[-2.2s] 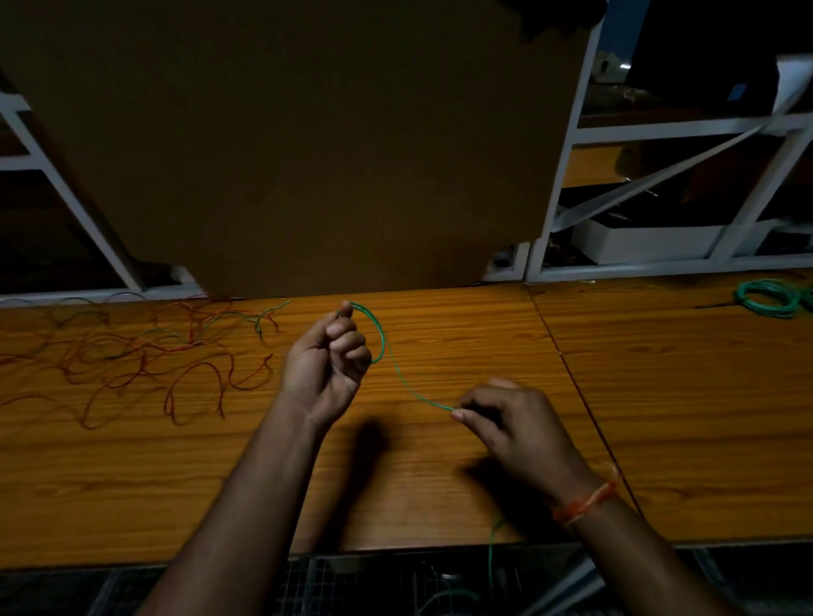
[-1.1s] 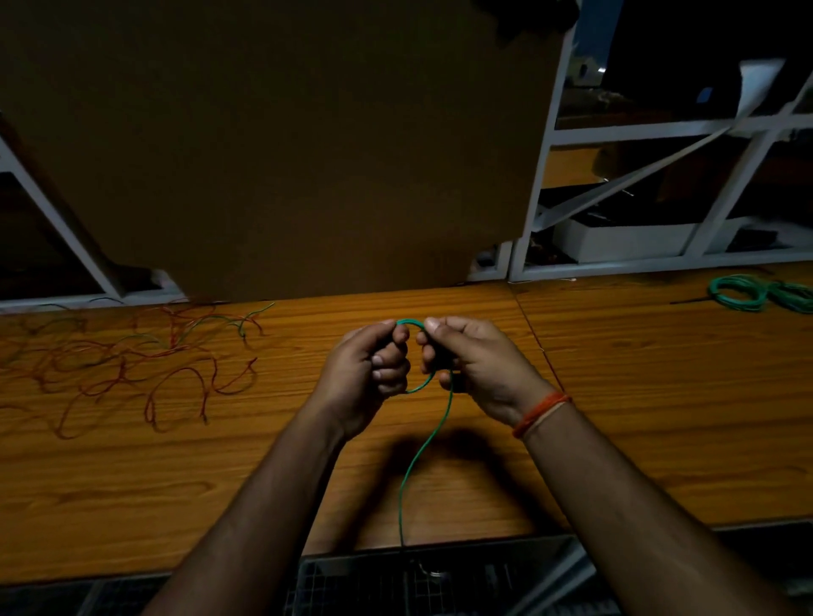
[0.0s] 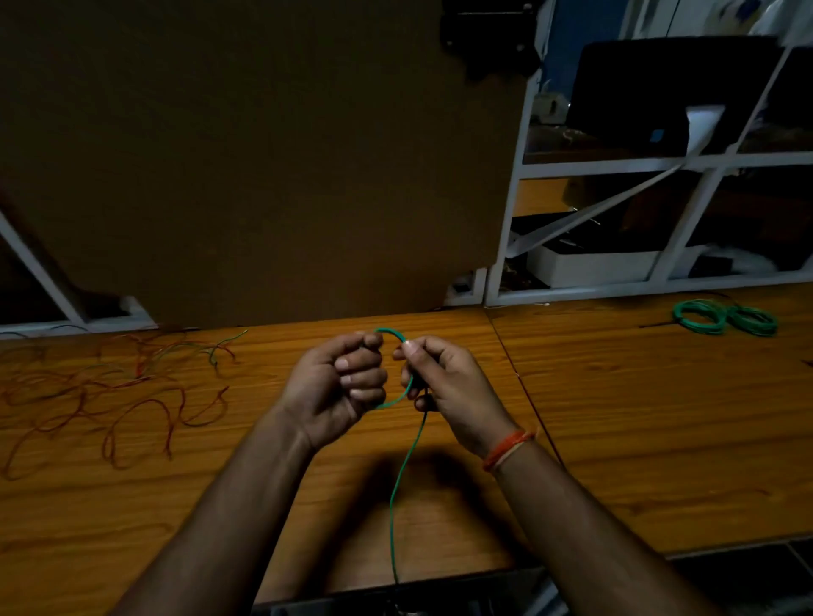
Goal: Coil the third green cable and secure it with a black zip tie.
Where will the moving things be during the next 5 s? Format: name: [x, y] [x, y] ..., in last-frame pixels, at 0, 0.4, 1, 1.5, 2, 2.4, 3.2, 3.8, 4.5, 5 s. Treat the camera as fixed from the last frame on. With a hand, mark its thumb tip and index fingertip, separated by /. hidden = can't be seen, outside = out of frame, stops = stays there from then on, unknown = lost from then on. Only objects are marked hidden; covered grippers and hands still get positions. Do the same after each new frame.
green cable: [394, 368] [339, 342] [361, 368] [376, 389] [375, 388] [382, 403] [319, 388] [365, 416] [379, 413] [370, 405]
left hand: [369, 335]/[370, 342] [307, 315]/[308, 318] [351, 337]/[370, 349] [364, 344]/[374, 372] [346, 357]/[357, 367] [366, 365]/[371, 378] [305, 356]/[326, 362] [344, 372]/[361, 400] [352, 374]/[369, 389] [341, 370]/[357, 375]
right hand: [407, 344]/[394, 357] [430, 417]/[438, 414] [380, 390]/[361, 383] [381, 347]/[380, 337] [382, 347]/[386, 367] [386, 362]/[383, 379] [387, 424]/[385, 423] [373, 360]/[371, 358] [388, 377]/[392, 377] [390, 381]/[390, 388]

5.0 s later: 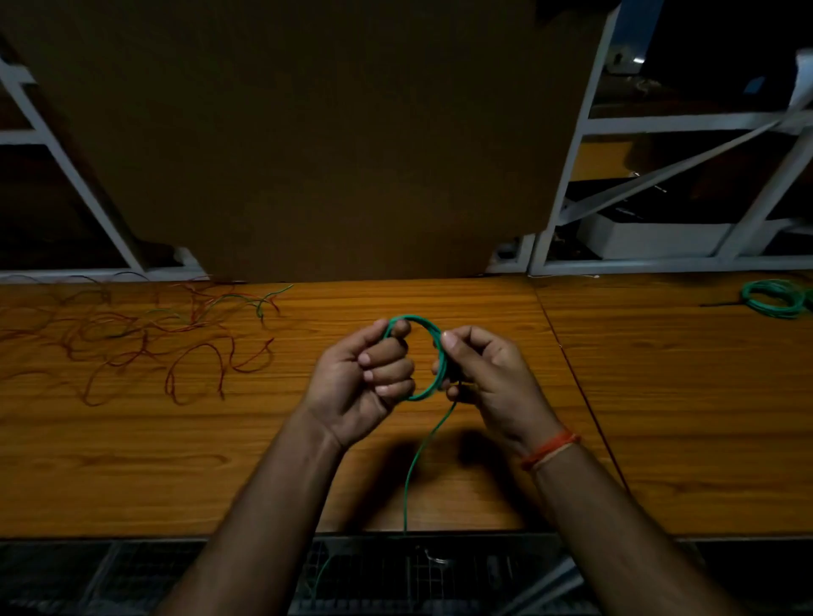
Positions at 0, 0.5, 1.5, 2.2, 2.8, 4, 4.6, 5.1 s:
green cable: [418, 359] [351, 313] [367, 298] [362, 322] [399, 348] [359, 306] [386, 341] [407, 343]
left hand: [391, 323]/[407, 328] [311, 291]/[327, 280] [330, 264]/[364, 253] [344, 290]/[373, 289] [372, 300]/[396, 327] [328, 282]/[326, 286] [379, 302]/[401, 314] [391, 298]/[419, 329]
right hand: [438, 338]/[438, 345] [477, 397]/[473, 401] [343, 425]/[340, 401] [422, 345]/[418, 340] [406, 300]/[402, 284] [442, 410]/[447, 400] [415, 348]/[409, 340] [417, 291]/[414, 281]

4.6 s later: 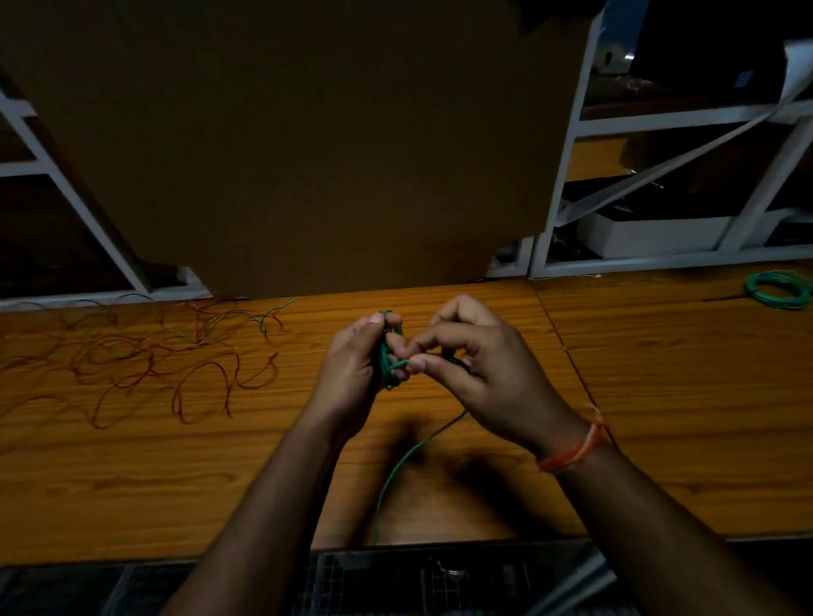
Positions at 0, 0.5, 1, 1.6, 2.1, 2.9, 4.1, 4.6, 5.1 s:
green cable: [387, 353] [408, 355] [388, 323] [383, 341] [415, 337] [365, 289] [396, 325] [385, 323] [353, 310]
left hand: [379, 315]/[401, 325] [390, 310]/[420, 340] [355, 293]/[365, 293] [373, 302]/[398, 305] [398, 288]/[432, 316] [329, 264]/[355, 251] [420, 328]/[421, 337] [374, 290]/[373, 313] [327, 279]/[333, 295]
right hand: [416, 359]/[410, 352] [416, 302]/[412, 292] [428, 364]/[426, 380] [419, 363]/[419, 365] [424, 283]/[415, 269] [458, 419]/[465, 407] [478, 316]/[477, 336] [484, 349]/[470, 350] [495, 381]/[497, 399]

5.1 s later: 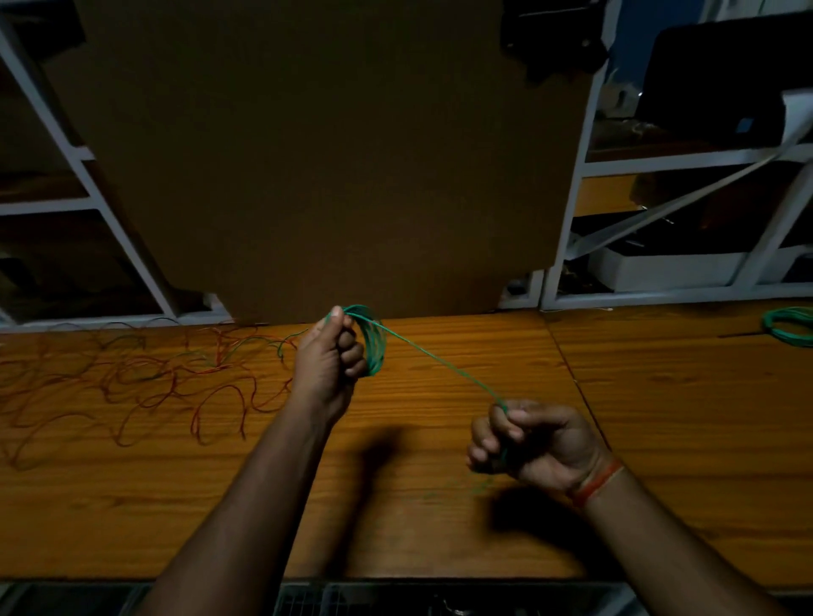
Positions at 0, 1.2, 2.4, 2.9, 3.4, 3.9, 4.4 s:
green cable: [365, 339] [381, 341] [417, 367] [428, 377] [429, 376] [361, 315] [367, 325]
left hand: [342, 309]/[347, 325] [354, 311]/[379, 319] [390, 327]/[396, 342] [407, 335]/[411, 355] [405, 335]/[406, 354] [325, 291]/[324, 301] [326, 300]/[340, 308]
right hand: [499, 412]/[500, 430] [469, 413]/[482, 434] [440, 367]/[436, 361] [440, 350]/[435, 380] [439, 349]/[433, 375] [458, 459]/[445, 442] [504, 421]/[501, 440]

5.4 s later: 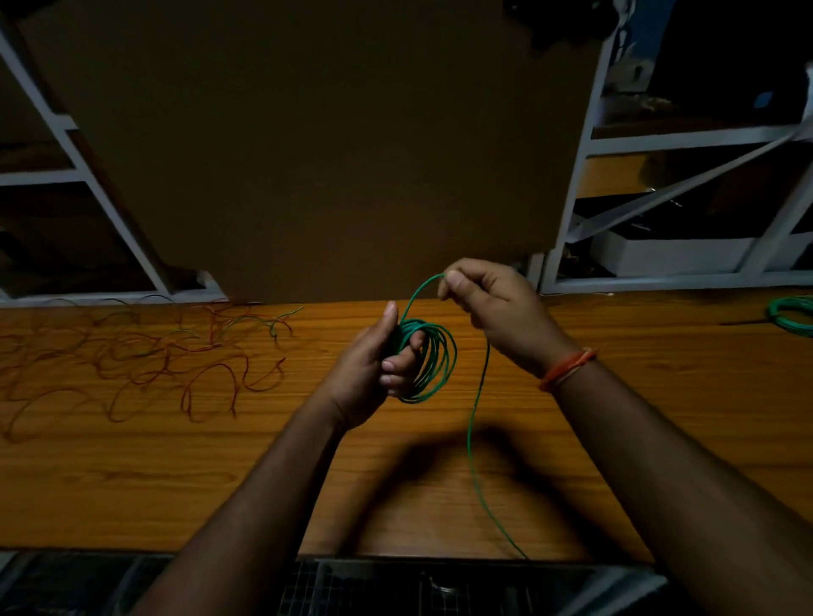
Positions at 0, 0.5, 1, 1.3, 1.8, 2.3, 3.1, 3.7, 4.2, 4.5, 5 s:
green cable: [426, 359] [419, 346] [355, 319] [377, 331] [415, 348] [419, 354] [366, 328] [412, 365] [426, 363] [437, 364] [437, 371]
left hand: [395, 304]/[422, 343] [392, 309]/[392, 329] [320, 297]/[329, 302] [355, 304]/[367, 311] [395, 316]/[413, 333] [408, 320]/[418, 337] [339, 304]/[346, 309] [400, 333]/[413, 345] [399, 323]/[408, 345] [409, 319]/[421, 343] [405, 329]/[410, 349]
right hand: [448, 274]/[442, 299] [477, 288]/[463, 302] [504, 404]/[509, 408] [464, 408]/[462, 414] [426, 304]/[419, 306] [444, 275]/[434, 278] [464, 418]/[461, 420] [422, 320]/[414, 320] [441, 317]/[433, 344] [451, 319]/[438, 355] [456, 339]/[454, 369]

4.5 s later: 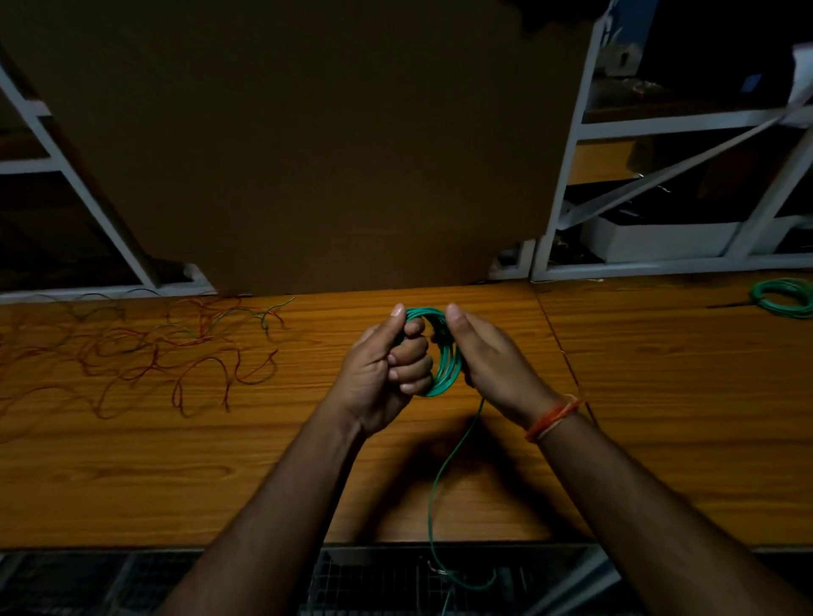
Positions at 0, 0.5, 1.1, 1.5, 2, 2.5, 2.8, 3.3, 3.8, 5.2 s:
green cable: [433, 351] [433, 358] [398, 341] [355, 333] [380, 360] [409, 377] [409, 375] [363, 339] [334, 346] [356, 340]
left hand: [404, 306]/[417, 330] [399, 317]/[406, 336] [357, 309]/[378, 324] [308, 310]/[321, 320] [368, 327]/[384, 345] [384, 323]/[417, 363] [387, 329]/[407, 362] [321, 316]/[329, 327] [297, 313]/[325, 324] [316, 312]/[333, 323]
right hand: [446, 306]/[433, 342] [452, 326]/[449, 356] [475, 386]/[470, 386] [463, 389]/[468, 399] [429, 378]/[425, 377] [415, 313]/[411, 312] [430, 305]/[426, 306] [427, 423]/[437, 439] [441, 407]/[422, 403] [422, 403]/[420, 406]

